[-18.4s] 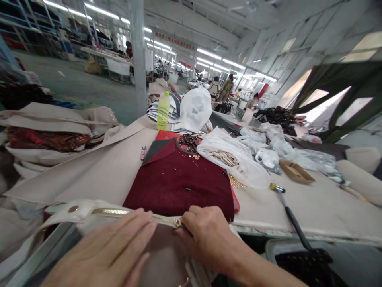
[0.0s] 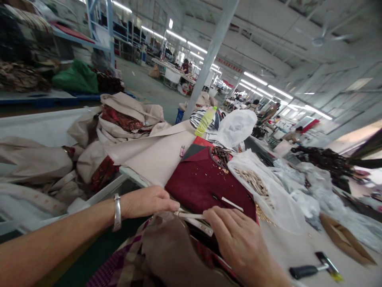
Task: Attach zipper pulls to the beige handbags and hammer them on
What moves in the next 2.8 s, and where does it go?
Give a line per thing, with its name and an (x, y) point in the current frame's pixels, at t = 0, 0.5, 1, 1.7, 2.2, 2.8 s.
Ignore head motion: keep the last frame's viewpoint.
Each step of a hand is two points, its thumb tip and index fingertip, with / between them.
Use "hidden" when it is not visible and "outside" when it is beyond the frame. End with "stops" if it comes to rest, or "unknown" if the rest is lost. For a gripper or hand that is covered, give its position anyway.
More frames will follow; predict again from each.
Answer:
beige handbag with gold zipper: (176, 249) (174, 248) (175, 246) (169, 246) (167, 249) (172, 246)
beige leather zipper pull: (192, 216) (178, 231) (187, 220) (185, 230) (187, 226) (198, 223)
left hand: (182, 205)/(160, 210) (175, 211)/(162, 214) (173, 220)/(169, 224) (164, 217)/(171, 214) (174, 208)/(172, 211) (169, 211)/(169, 208)
right hand: (216, 228)/(205, 220) (199, 235)/(191, 236) (214, 233)/(198, 224) (198, 243)/(185, 246) (194, 228)/(186, 235) (205, 223)/(202, 231)

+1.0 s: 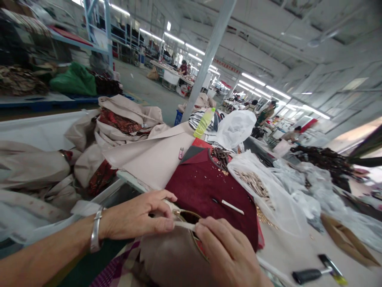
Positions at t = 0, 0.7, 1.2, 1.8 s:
beige handbag with gold zipper: (173, 254) (167, 254) (165, 257) (171, 254)
beige leather zipper pull: (185, 226) (183, 238) (185, 233) (197, 229)
left hand: (171, 226)/(167, 230) (162, 223)/(169, 220) (172, 213)/(170, 217) (167, 217)/(167, 213)
right hand: (213, 241)/(196, 231) (197, 252)/(184, 255) (193, 235)/(185, 243) (205, 229)/(201, 237)

